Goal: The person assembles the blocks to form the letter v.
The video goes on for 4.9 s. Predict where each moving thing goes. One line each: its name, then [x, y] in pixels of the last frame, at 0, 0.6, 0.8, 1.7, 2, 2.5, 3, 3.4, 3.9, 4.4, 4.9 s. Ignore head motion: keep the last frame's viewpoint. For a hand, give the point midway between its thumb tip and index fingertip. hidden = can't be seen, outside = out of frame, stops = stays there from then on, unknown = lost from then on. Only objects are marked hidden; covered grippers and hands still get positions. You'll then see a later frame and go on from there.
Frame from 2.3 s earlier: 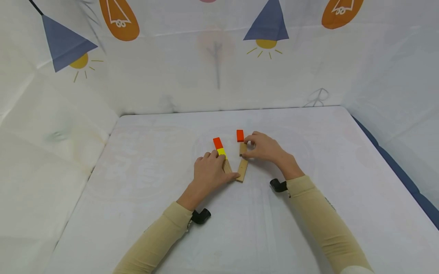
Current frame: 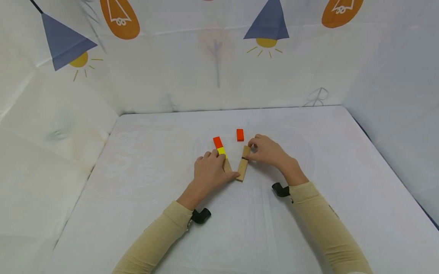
right hand: [248, 154] [250, 153] [250, 153] [249, 155] [250, 151] [249, 142] [245, 136] stops

